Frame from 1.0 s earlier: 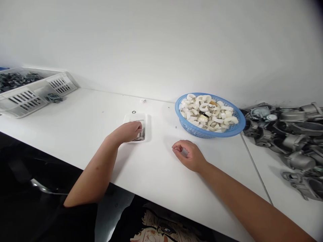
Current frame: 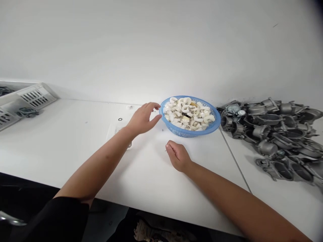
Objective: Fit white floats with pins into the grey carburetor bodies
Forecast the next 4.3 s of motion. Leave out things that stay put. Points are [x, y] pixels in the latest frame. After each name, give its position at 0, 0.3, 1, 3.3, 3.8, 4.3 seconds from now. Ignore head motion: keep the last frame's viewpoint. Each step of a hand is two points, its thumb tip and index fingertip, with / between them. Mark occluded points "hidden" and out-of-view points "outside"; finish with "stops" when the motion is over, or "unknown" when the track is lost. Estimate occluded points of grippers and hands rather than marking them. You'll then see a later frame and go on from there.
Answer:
grey carburetor body: [27, 112] [27, 112] [27, 112] [22, 108] [27, 107] [38, 105]
white plastic float: hidden hidden [152, 129] hidden hidden [166, 146]
left hand: [160, 115]/[159, 108] [168, 108]/[167, 102] [161, 128]/[154, 131] [37, 109]/[17, 111] unknown

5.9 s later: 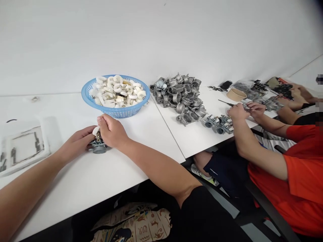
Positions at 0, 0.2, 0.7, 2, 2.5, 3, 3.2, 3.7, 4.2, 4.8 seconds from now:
grey carburetor body: [98, 144] [98, 144] [97, 142] [95, 141] [94, 141] [89, 141] [88, 142] [90, 143] [86, 148] [91, 146]
white plastic float: [97, 132] [94, 133] [96, 129] [97, 133] [96, 133] [89, 134] [87, 136] [92, 134] [87, 139] [92, 139]
left hand: [98, 133]/[103, 134] [97, 135]/[103, 131] [100, 143]/[95, 121] [96, 144]/[100, 128] [96, 143]/[98, 131] [95, 144]/[95, 127] [97, 146]/[95, 129] [89, 146]/[98, 130] [88, 149]/[91, 137] [87, 152]/[90, 141]

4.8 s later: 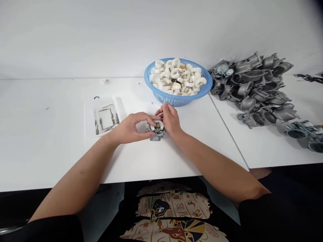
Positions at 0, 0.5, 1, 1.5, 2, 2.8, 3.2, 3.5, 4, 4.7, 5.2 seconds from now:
white plastic float: [157, 125] [151, 121] [153, 124] [153, 124] [156, 122] stops
left hand: [153, 136]/[156, 127] [151, 128]/[156, 116] [153, 132]/[156, 119] [156, 132]/[156, 119] [157, 130]/[152, 118] [158, 130]/[155, 118] stops
right hand: [163, 100]/[161, 112] [165, 104]/[163, 114] [161, 107]/[161, 118] [166, 127]/[167, 128] [168, 128]/[168, 128] [166, 128]/[164, 127] stops

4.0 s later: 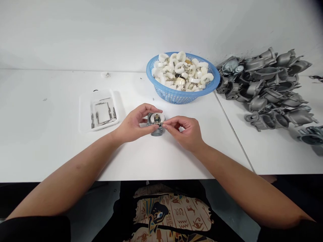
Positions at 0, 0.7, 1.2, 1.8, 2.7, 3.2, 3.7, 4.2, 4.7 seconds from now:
grey carburetor body: [157, 126] [157, 126] [157, 125] [156, 125] [157, 125] [156, 125] [161, 129] [164, 132] [204, 132]
white plastic float: [157, 118] [157, 118] [157, 118] [156, 118] [156, 118] [156, 118] [161, 125] [164, 127] [209, 126]
left hand: [158, 126]/[157, 113] [158, 128]/[158, 113] [158, 129]/[158, 112] [156, 129]/[158, 110] [156, 129]/[158, 112] [156, 128]/[155, 115] [159, 134]/[163, 121] [165, 140]/[165, 115] [164, 139]/[164, 119]
right hand: [164, 126]/[164, 125] [165, 126]/[165, 124] [166, 127]/[162, 125] [164, 128]/[161, 124] [165, 128]/[165, 121] [156, 138]/[160, 110] [160, 144]/[165, 110] [162, 152]/[166, 112] [201, 152]/[205, 113]

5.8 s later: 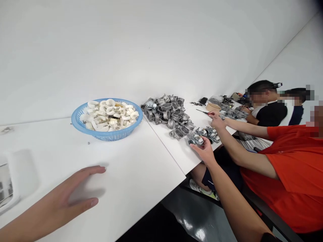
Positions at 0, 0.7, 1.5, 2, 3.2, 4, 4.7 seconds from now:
small white plastic piece: [5, 130] [5, 130] [5, 130] [5, 130] [5, 130] outside hidden
left hand: [93, 196]/[102, 170] [77, 169]/[78, 157] outside outside outside outside unknown
right hand: [191, 144]/[199, 137] [170, 156]/[175, 139] [35, 218]/[34, 190] [42, 213]/[37, 190] [40, 217]/[37, 193] [44, 212]/[38, 193] [51, 214]/[39, 192]

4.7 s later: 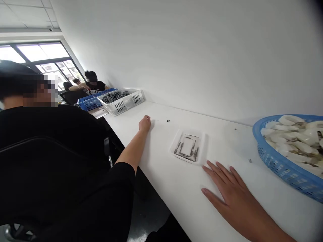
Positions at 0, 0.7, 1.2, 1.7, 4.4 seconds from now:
small white plastic piece: [151, 120] [150, 122] [153, 123] [158, 125] [158, 125]
grey carburetor body: hidden hidden hidden [140, 109] [145, 112]
left hand: [149, 117]/[149, 118] [149, 124]/[148, 120] [153, 123]/[153, 122] [154, 123]/[152, 120] [140, 112]/[144, 114]

